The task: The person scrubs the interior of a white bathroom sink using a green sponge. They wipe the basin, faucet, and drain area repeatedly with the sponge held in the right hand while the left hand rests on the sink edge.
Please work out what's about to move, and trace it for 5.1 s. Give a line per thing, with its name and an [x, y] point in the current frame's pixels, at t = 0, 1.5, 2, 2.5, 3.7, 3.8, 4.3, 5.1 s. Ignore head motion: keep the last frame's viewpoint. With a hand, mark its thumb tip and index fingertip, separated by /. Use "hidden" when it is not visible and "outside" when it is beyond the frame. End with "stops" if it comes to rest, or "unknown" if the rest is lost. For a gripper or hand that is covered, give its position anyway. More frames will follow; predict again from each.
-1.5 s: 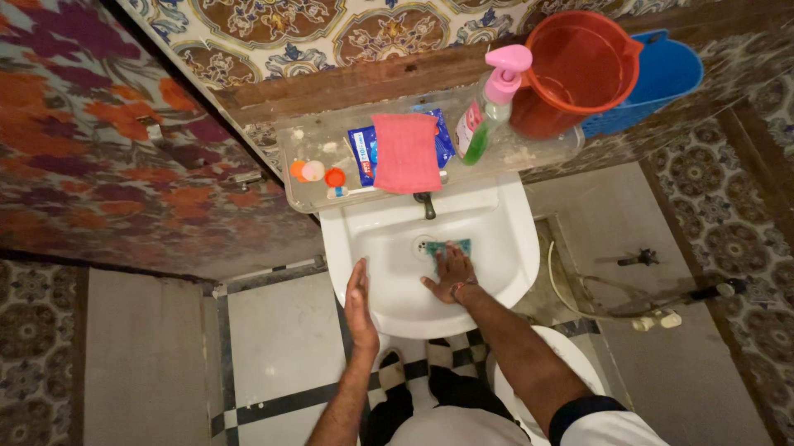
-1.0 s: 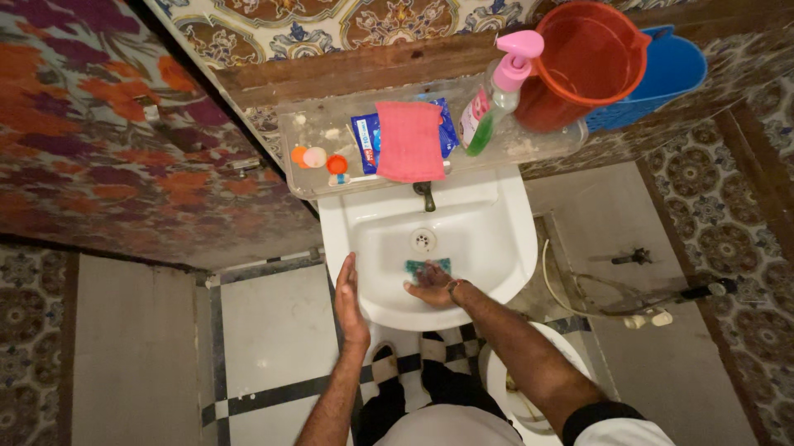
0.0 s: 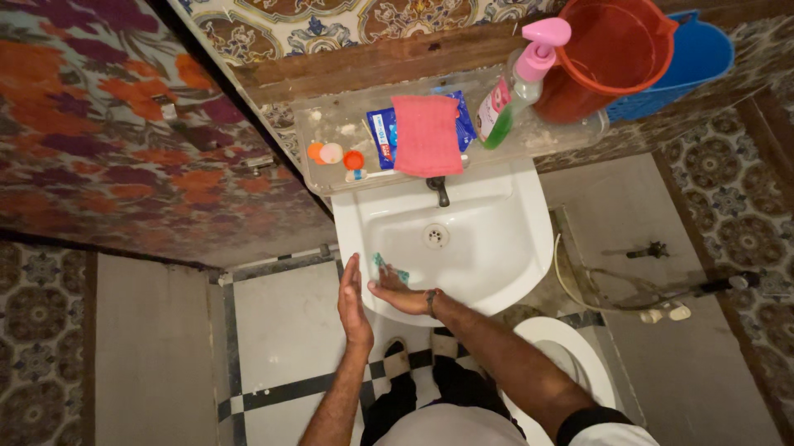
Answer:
green sponge: [391, 269] [397, 228] [411, 240] [417, 263] [447, 250] [447, 247] [433, 253] [445, 249]
right hand: [370, 286]/[382, 265] [380, 248]/[389, 226] [396, 273]/[392, 258] [402, 284]/[410, 268] [432, 279]/[440, 252] [431, 276]/[439, 247] [411, 284]/[423, 254] [435, 276]/[438, 250]

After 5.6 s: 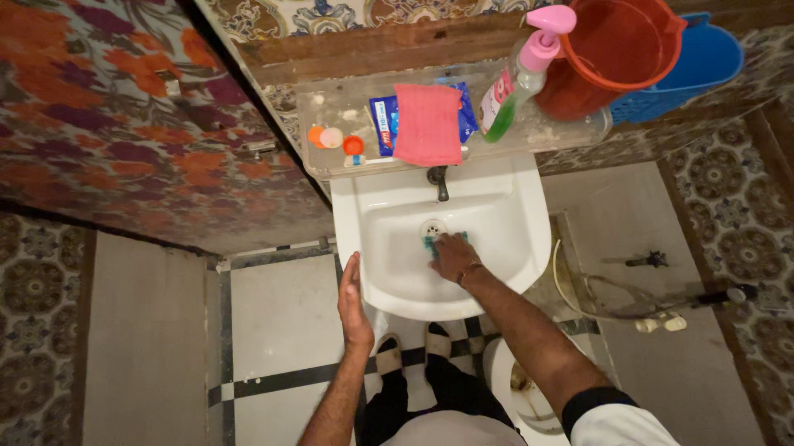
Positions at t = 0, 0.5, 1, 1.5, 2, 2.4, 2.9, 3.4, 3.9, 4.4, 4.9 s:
green sponge: [445, 242] [445, 243] [447, 243] [431, 243] [451, 233] [456, 233] [437, 245] [449, 243] [452, 237] [438, 238] [443, 223]
left hand: [349, 285]/[352, 257] [354, 282]/[358, 254] [347, 282]/[350, 255] [352, 280]/[357, 252] [349, 281]/[353, 254] [350, 286]/[353, 258] [359, 285]/[361, 257] [357, 283]/[360, 255] [358, 282]/[361, 255] [364, 277]/[367, 249] [358, 272]/[360, 247]
right hand: [434, 265]/[440, 249] [450, 256]/[437, 249] [442, 250]/[446, 243] [436, 258]/[431, 250] [452, 250]/[441, 241] [453, 246]/[441, 236] [445, 254]/[430, 245] [446, 251]/[436, 243] [446, 250]/[441, 237] [436, 256]/[424, 242] [437, 239]/[431, 221]

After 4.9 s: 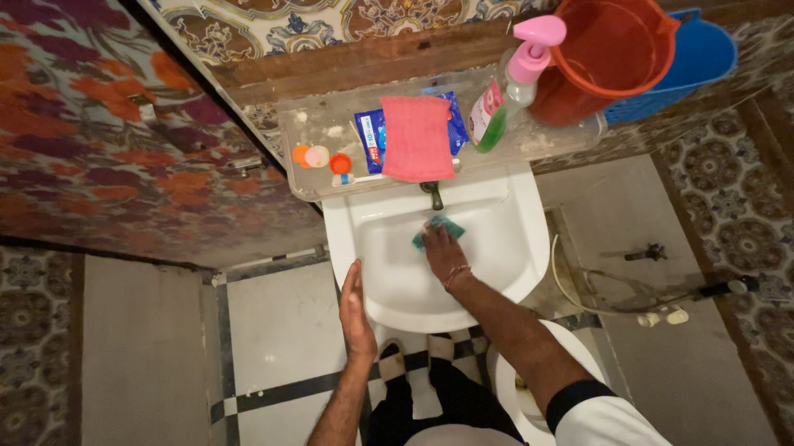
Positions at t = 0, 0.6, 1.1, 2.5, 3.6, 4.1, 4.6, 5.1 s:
green sponge: [438, 232] [443, 244] [433, 253] [438, 255] [450, 278] [469, 275] [496, 257] [498, 234]
left hand: [352, 293]/[353, 265] [353, 299]/[355, 269] [354, 298]/[355, 268] [357, 307]/[359, 275] [354, 307]/[355, 275] [356, 304]/[356, 273] [371, 298]/[371, 267] [366, 301]/[367, 271]
right hand: [432, 248]/[425, 230] [436, 255]/[436, 244] [430, 267]/[423, 256] [434, 265]/[432, 259] [432, 295]/[438, 286] [443, 295]/[457, 271] [475, 283]/[487, 254] [483, 264]/[488, 232]

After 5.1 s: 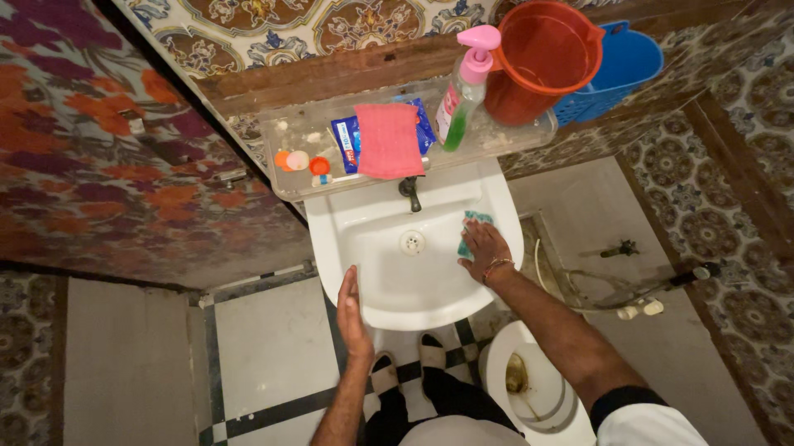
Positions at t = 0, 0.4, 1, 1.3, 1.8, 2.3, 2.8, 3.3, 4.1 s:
green sponge: [474, 232] [461, 228] [449, 244] [464, 253] [471, 270] [444, 292] [416, 297] [433, 292] [449, 282]
left hand: [349, 296]/[349, 270] [346, 299]/[346, 272] [341, 299]/[340, 271] [339, 300]/[338, 273] stops
right hand: [462, 261]/[465, 230] [448, 256]/[451, 224] [433, 275]/[437, 244] [444, 277]/[454, 252] [444, 291]/[460, 272] [417, 315]/[436, 292] [389, 325]/[407, 297] [411, 315]/[422, 296] [421, 305]/[439, 282]

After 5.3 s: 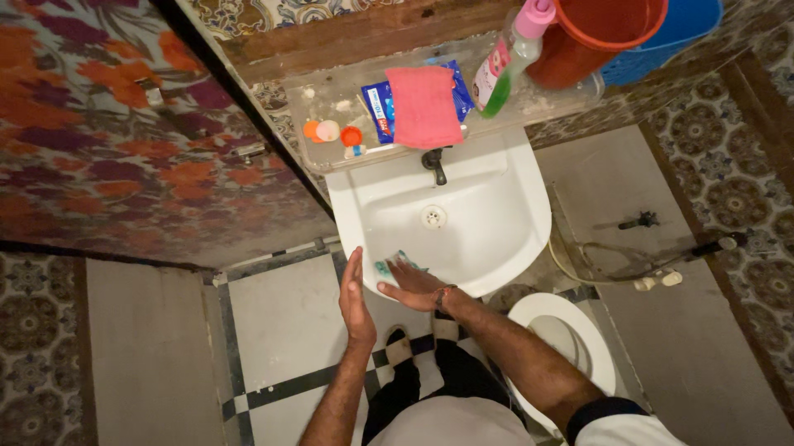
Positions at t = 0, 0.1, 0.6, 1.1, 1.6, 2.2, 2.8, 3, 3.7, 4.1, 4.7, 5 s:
green sponge: [397, 265] [395, 262] [383, 245] [380, 220] [392, 226] [429, 254] [446, 272] [455, 270] [475, 238] [494, 227] [521, 224] [527, 219]
left hand: [350, 282]/[355, 251] [346, 281]/[348, 250] [329, 273]/[332, 242] [325, 265]/[328, 235] [334, 267]/[337, 236] [376, 291]/[370, 257] [402, 296]/[394, 262] [400, 295]/[393, 262] [392, 283]/[388, 253] [393, 282]/[387, 254] [417, 278]/[410, 249] [423, 271]/[416, 243]
right hand: [381, 287]/[390, 260] [377, 286]/[388, 258] [365, 260]/[378, 237] [367, 229]/[376, 211] [376, 241]/[383, 220] [425, 269]/[419, 252] [457, 275]/[451, 267] [469, 270]/[457, 262] [477, 244]/[482, 229] [498, 231]/[504, 218] [528, 218]/[535, 204] [535, 220]/[532, 210]

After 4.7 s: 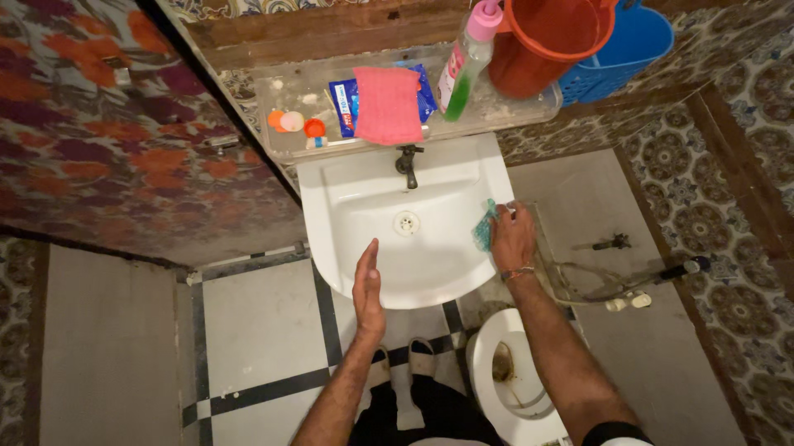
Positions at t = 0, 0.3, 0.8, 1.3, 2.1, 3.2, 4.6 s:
green sponge: [486, 225] [493, 222] [495, 212] [493, 201] [488, 190] [488, 187] [489, 195]
left hand: [373, 270]/[372, 243] [379, 263]/[378, 237] [397, 250]/[395, 227] [404, 240]/[403, 216] [401, 243]/[401, 219] [404, 233]/[402, 211] [395, 238]/[394, 215]
right hand: [494, 220]/[501, 207] [501, 222]/[497, 213] [496, 221]/[506, 190] [491, 209]/[504, 179] [493, 200]/[493, 167] [483, 198]/[493, 163] [489, 204]/[494, 175]

